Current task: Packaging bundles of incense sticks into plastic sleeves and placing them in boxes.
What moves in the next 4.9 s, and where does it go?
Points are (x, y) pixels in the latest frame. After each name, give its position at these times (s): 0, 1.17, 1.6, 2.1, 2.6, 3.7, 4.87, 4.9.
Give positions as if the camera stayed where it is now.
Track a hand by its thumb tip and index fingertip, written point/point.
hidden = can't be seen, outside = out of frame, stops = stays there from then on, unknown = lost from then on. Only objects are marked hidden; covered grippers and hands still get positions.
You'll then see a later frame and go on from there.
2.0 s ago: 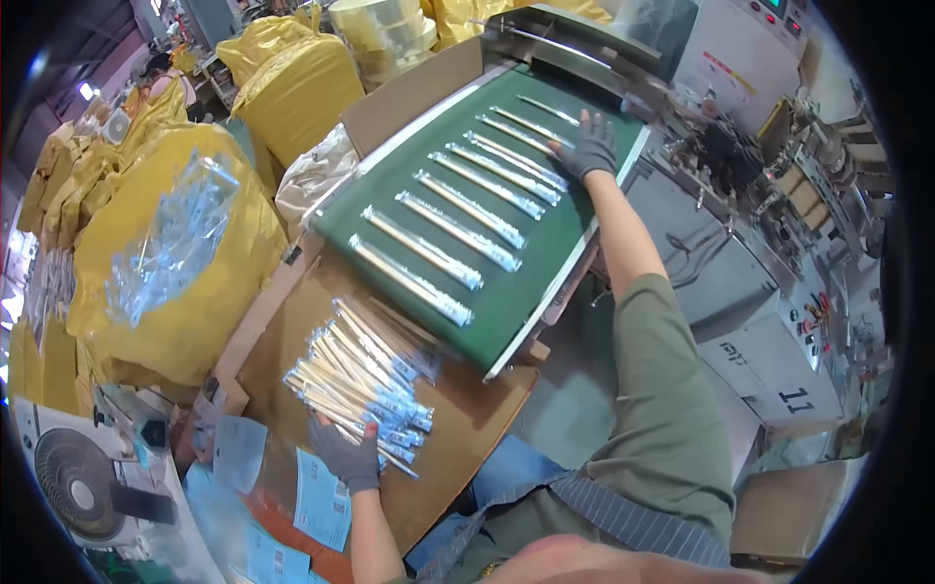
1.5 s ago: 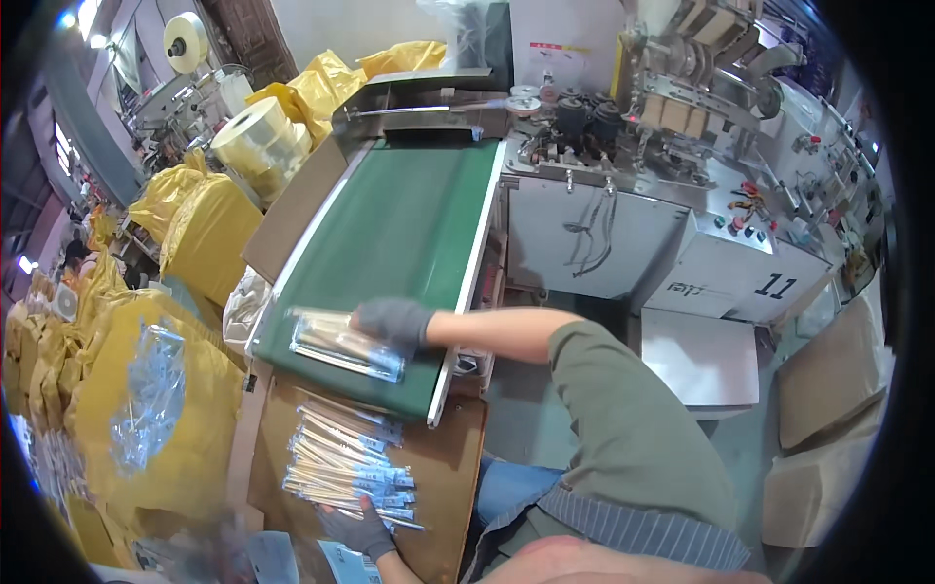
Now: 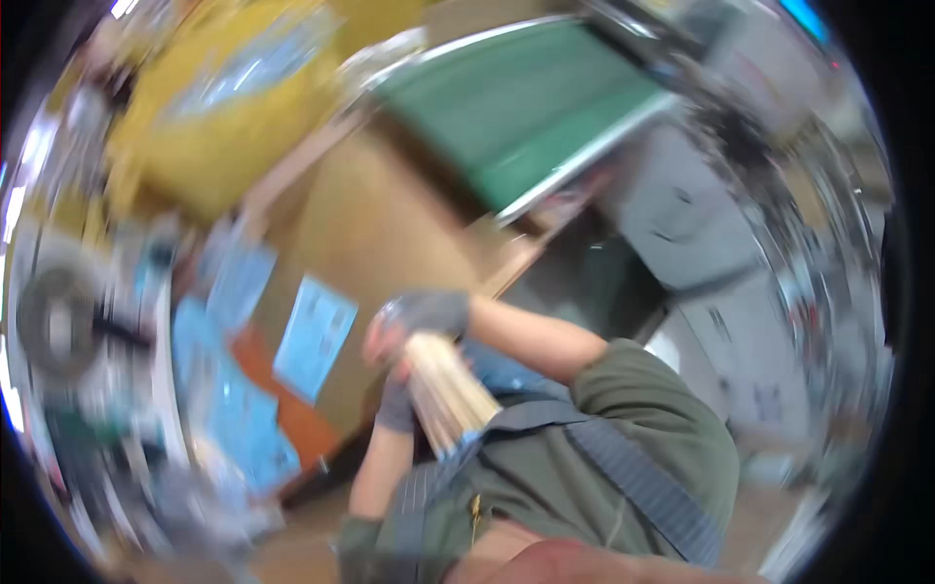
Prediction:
bundle of wrapped sticks: (446, 391) (427, 407) (403, 417) (318, 342) (310, 372) (363, 573) hidden hidden
blue and clear plastic sleeve: (280, 314) (307, 332) (371, 402) (318, 286) (315, 318) (359, 572) hidden hidden
left hand: (397, 359)/(430, 330) (380, 388)/(369, 393) (405, 413)/(389, 425) (262, 364)/(262, 373) (243, 385)/(292, 390) outside (248, 413)/(250, 417) (247, 404)/(248, 409)
right hand: (393, 339)/(372, 336) (374, 351)/(367, 364) (433, 360)/(440, 350) (308, 254)/(307, 243) (291, 305)/(278, 309) (341, 427)/(306, 407) (429, 343)/(421, 336) (430, 333)/(422, 325)

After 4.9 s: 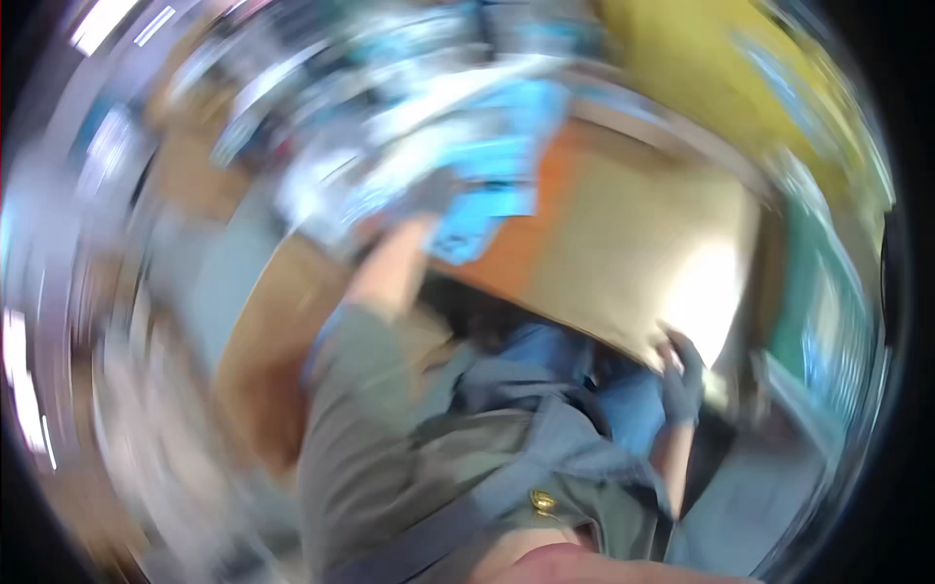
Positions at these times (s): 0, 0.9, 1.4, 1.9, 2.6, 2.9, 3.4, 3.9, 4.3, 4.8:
bundle of wrapped sticks: hidden hidden (731, 284) (731, 284) (660, 217) (658, 231) stops
left hand: (460, 185)/(448, 188) (599, 223)/(586, 187) (624, 199)/(612, 166) (640, 215)/(617, 186) (631, 196)/(623, 187) (629, 196)/(611, 179) (626, 197)/(596, 171) stops
right hand: (657, 338)/(655, 326) (642, 323)/(659, 311) (629, 322)/(665, 305) (651, 347)/(677, 333) (626, 250)/(653, 228) (655, 305)/(680, 291) (654, 309)/(679, 300) stops

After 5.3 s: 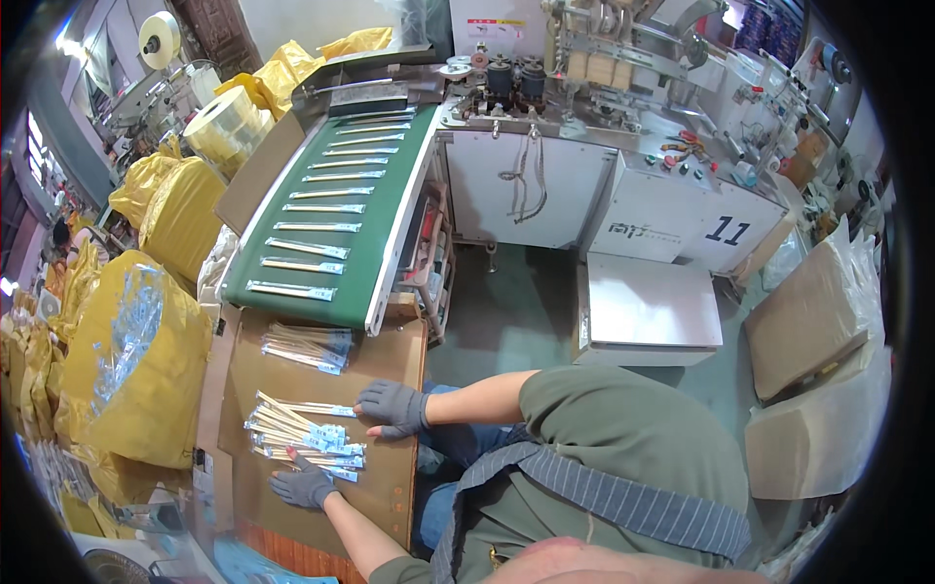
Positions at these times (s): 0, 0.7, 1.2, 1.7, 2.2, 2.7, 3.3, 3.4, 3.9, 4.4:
bundle of wrapped sticks: (304, 437) (304, 437) (304, 437) (304, 437) (304, 437) (304, 437) (304, 437) (298, 429) (315, 415) (273, 470)
left hand: (288, 450)/(271, 475) (291, 448)/(273, 472) (291, 449)/(273, 473) (291, 447)/(273, 471) (293, 452)/(276, 475) (306, 461)/(280, 472) (305, 445)/(280, 459) (297, 441)/(282, 457) (274, 401)/(279, 399) (308, 468)/(260, 456)
right hand: (372, 431)/(360, 409) (374, 431)/(364, 409) (374, 431)/(364, 409) (374, 431)/(363, 410) (375, 432)/(362, 413) (355, 171)/(368, 136) (316, 298)/(297, 282) (299, 351)/(286, 326) (292, 390)/(299, 394) (289, 489)/(236, 452)

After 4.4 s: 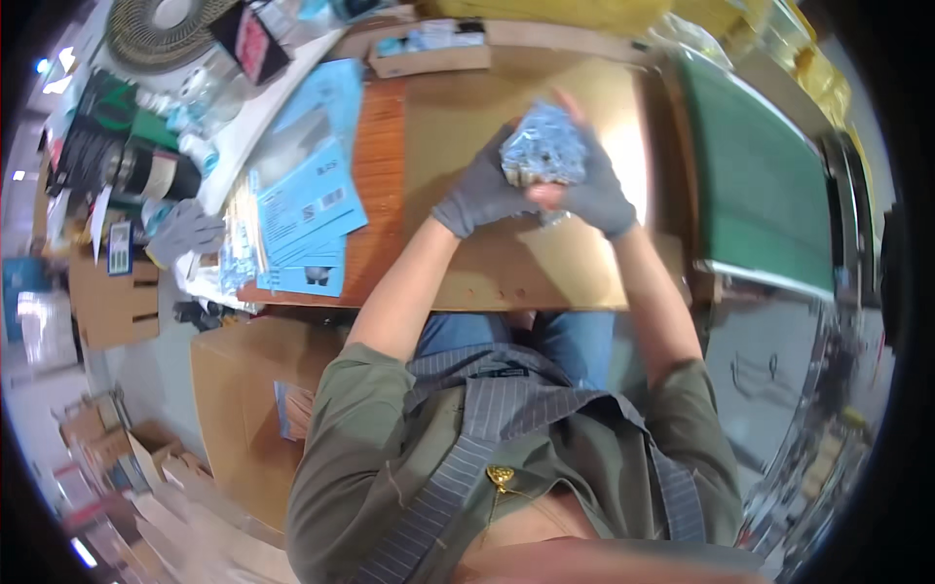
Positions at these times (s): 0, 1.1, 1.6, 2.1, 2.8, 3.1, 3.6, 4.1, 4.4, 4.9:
bundle of wrapped sticks: (544, 158) (511, 373) (506, 375) (521, 356) (535, 362) (567, 274) (575, 217) (489, 318) (349, 392) (271, 429)
blue and clear plastic sleeve: (304, 168) (303, 162) (296, 120) (451, 188) (502, 286) (549, 232) (563, 170) (486, 289) (371, 367) (271, 435)
left hand: (550, 202)/(539, 128) (301, 204)/(286, 210) (293, 155)/(297, 154) (495, 252)/(491, 244) (511, 362)/(512, 351) (479, 191)/(462, 179) (460, 137)/(438, 143) (446, 197)/(527, 223) (352, 361)/(398, 312) (283, 453)/(286, 438)
right hand: (532, 189)/(546, 100) (520, 282)/(519, 290) (505, 291)/(481, 265) (519, 276)/(500, 255) (576, 341)/(580, 327) (639, 196)/(638, 184) (659, 142)/(652, 134) (566, 246)/(550, 229) (425, 487)/(383, 471) (446, 362)/(417, 308)

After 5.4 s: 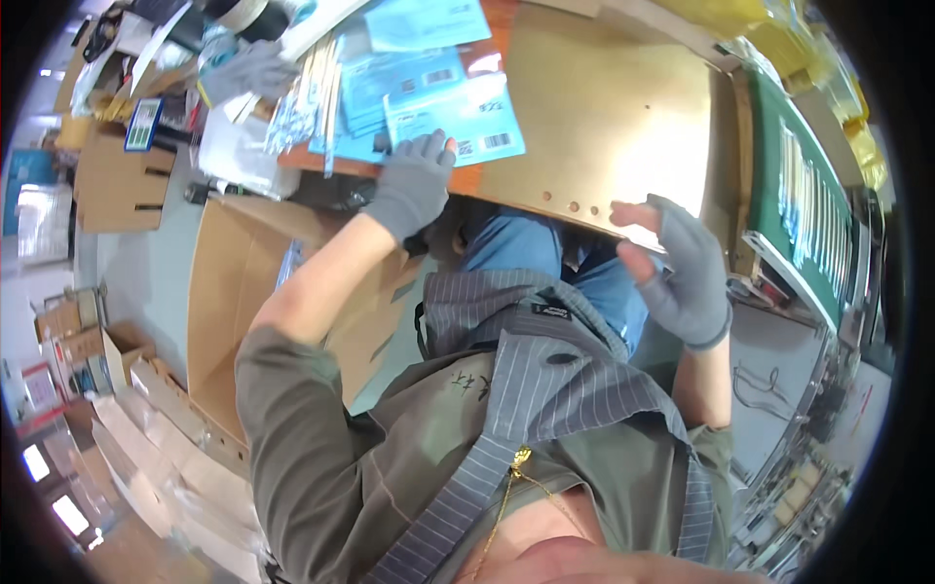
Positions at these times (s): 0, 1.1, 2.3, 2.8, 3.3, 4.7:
blue and clear plastic sleeve: hidden (491, 17) (600, 119) (634, 144) (579, 68) (567, 46)
left hand: (429, 168)/(432, 145) (532, 64)/(517, 67) (623, 187)/(622, 170) (654, 198)/(660, 186) (574, 99)/(573, 97) (646, 118)/(636, 94)
right hand: (637, 251)/(633, 215) (634, 213)/(630, 188) (605, 237)/(609, 217) (616, 190)/(621, 144) (591, 125)/(580, 107) (647, 211)/(673, 203)

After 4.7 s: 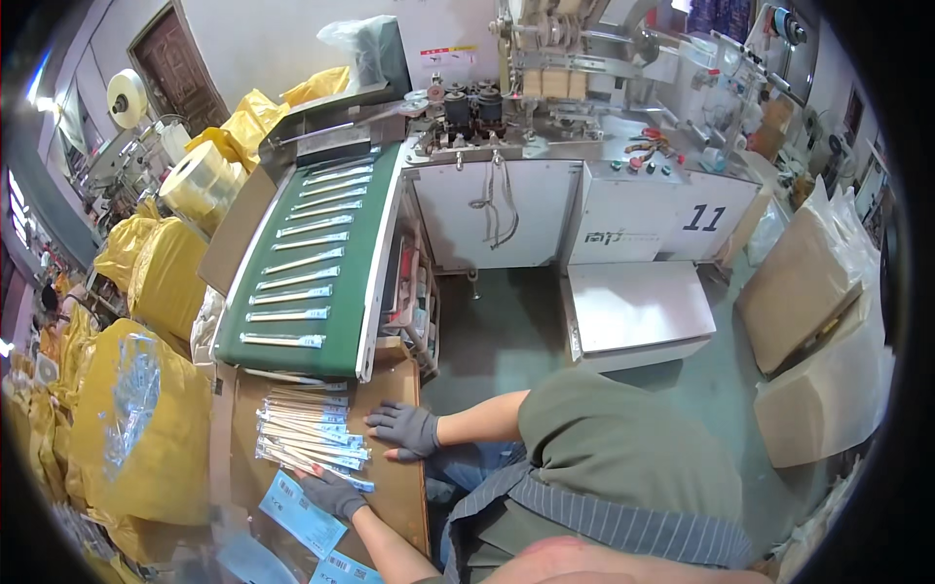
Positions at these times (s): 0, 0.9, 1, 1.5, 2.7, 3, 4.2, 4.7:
bundle of wrapped sticks: (310, 435) (310, 435) (310, 435) (310, 435) (310, 435) (310, 435) (297, 471) (288, 471)
left hand: (311, 466)/(295, 469) (311, 459)/(289, 468) (310, 460)/(289, 468) (320, 460)/(295, 472) (322, 461)/(296, 473) (332, 467)/(303, 477) (282, 456)/(282, 451) (291, 448)/(278, 445)
right hand: (390, 455)/(373, 431) (387, 459)/(368, 431) (387, 460)/(368, 432) (392, 457)/(374, 430) (391, 454)/(368, 434) (317, 247)/(319, 214) (273, 450)/(288, 462) (279, 448)/(279, 446)

